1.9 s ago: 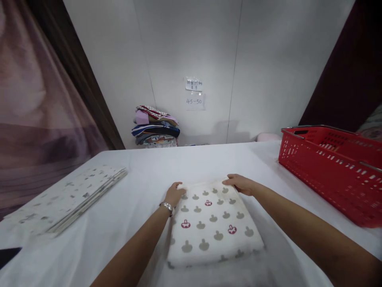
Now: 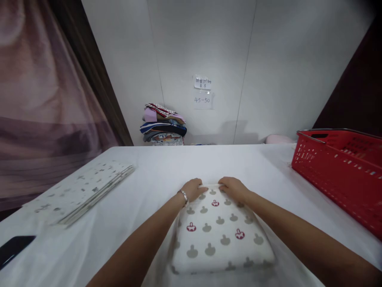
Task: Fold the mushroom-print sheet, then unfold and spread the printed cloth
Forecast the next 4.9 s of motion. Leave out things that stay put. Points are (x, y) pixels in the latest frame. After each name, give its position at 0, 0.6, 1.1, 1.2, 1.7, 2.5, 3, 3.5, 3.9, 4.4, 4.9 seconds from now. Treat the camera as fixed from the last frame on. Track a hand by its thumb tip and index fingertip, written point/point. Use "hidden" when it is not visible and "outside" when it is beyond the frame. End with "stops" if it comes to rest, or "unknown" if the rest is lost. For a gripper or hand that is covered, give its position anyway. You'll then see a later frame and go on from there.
folded white mushroom-print sheet: (220, 223) (220, 222) (219, 224) (218, 222) (216, 222) (215, 221) (218, 218) (218, 220) (219, 221) (237, 214) (238, 212)
left hand: (207, 189)/(203, 189) (204, 186)/(203, 188) (214, 203)/(211, 189) (214, 203)/(212, 188) (186, 191)/(180, 192) (199, 192)/(192, 183) (206, 200)/(197, 188) unknown
right hand: (222, 188)/(219, 188) (219, 186)/(218, 188) (216, 191)/(212, 181) (212, 198)/(209, 185) (211, 204)/(209, 191) (211, 203)/(209, 188) (222, 191)/(225, 181) (252, 217)/(254, 204) (254, 220)/(256, 201) (242, 192)/(239, 179) (227, 240)/(221, 225)

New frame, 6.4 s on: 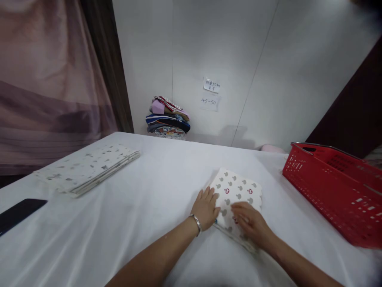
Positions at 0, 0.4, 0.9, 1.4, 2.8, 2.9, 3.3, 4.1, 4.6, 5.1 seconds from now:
left hand: (219, 209)/(218, 195) (218, 209)/(218, 195) (218, 209)/(218, 194) (217, 209)/(218, 195) (216, 208)/(217, 195) (216, 208)/(217, 195) (216, 208)/(217, 195) (215, 206)/(216, 194) (213, 185)/(205, 185) (223, 201)/(214, 207)
right hand: (236, 216)/(228, 213) (216, 179)/(219, 170) (220, 172)/(219, 173) (222, 173)/(221, 173) (228, 173)/(231, 177) (236, 176)/(240, 181) (246, 178)/(249, 183) (236, 243)/(233, 220) (264, 208)/(264, 203) (255, 192)/(257, 181)

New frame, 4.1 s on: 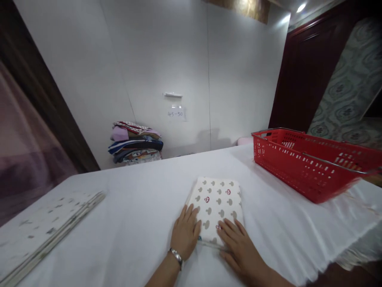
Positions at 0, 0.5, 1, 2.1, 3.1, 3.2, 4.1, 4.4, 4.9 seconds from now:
folded white mushroom-print sheet: (217, 209) (215, 209) (223, 206) stops
left hand: (197, 222)/(197, 208) (193, 200)/(186, 201) (205, 213)/(199, 222) (192, 185)/(190, 190) (192, 187)/(188, 186) (192, 187)/(189, 186) (188, 187)/(190, 187) stops
right hand: (224, 254)/(216, 231) (241, 204)/(244, 198) (234, 190)/(234, 179) (218, 243)/(208, 233) (212, 248)/(203, 244) (213, 247)/(204, 241) (200, 183)/(205, 182) (208, 176)/(212, 178) (217, 179)/(218, 172)

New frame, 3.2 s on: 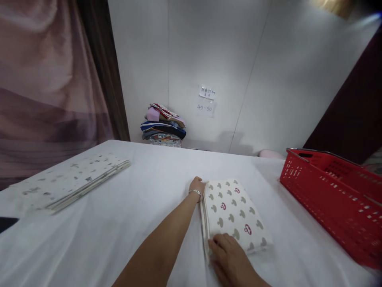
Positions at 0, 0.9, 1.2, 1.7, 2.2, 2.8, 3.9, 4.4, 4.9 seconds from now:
left hand: (206, 182)/(202, 180) (202, 182)/(203, 182) (202, 182)/(204, 182) (204, 182)/(204, 183) (202, 188)/(200, 187) (207, 229)/(205, 230) (210, 220)/(210, 225) (211, 220)/(212, 224) (210, 216)/(210, 218)
right hand: (216, 253)/(208, 242) (215, 182)/(219, 182) (225, 177)/(228, 181) (233, 184)/(236, 177) (230, 222)/(224, 216) (225, 249)/(217, 240) (214, 215)/(216, 221) (212, 215)/(216, 220) (216, 215)/(219, 221)

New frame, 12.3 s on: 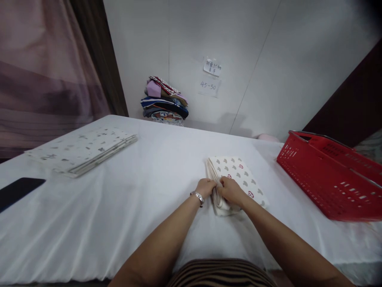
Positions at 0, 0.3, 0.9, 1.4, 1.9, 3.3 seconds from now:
left hand: (215, 185)/(214, 189) (213, 182)/(213, 186) (212, 184)/(212, 188) (210, 184)/(212, 188) (209, 184)/(213, 186) (210, 174)/(211, 173)
right hand: (220, 188)/(221, 188) (222, 188)/(222, 187) (220, 188)/(220, 188) (218, 189)/(217, 187) (211, 194)/(216, 188) (222, 190)/(218, 188)

